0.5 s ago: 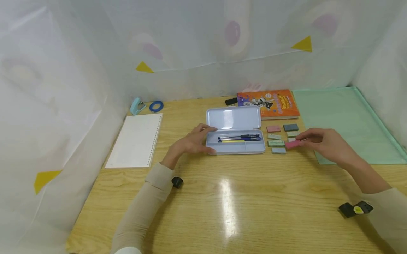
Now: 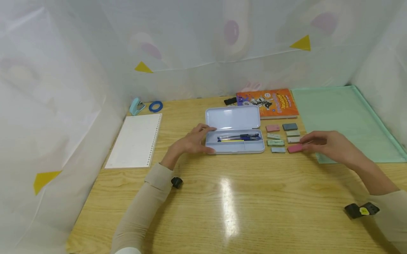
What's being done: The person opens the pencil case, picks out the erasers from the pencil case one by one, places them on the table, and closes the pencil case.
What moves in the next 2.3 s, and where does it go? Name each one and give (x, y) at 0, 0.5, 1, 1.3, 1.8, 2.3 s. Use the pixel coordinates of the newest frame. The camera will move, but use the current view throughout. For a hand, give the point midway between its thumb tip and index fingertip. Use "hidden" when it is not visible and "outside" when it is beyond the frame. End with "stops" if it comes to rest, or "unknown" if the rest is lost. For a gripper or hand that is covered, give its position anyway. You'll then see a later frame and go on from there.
left hand: (217, 140) (217, 140) (208, 143) (209, 145) stops
right hand: (303, 144) (286, 123) (265, 107) (264, 106) (246, 120) (231, 142)

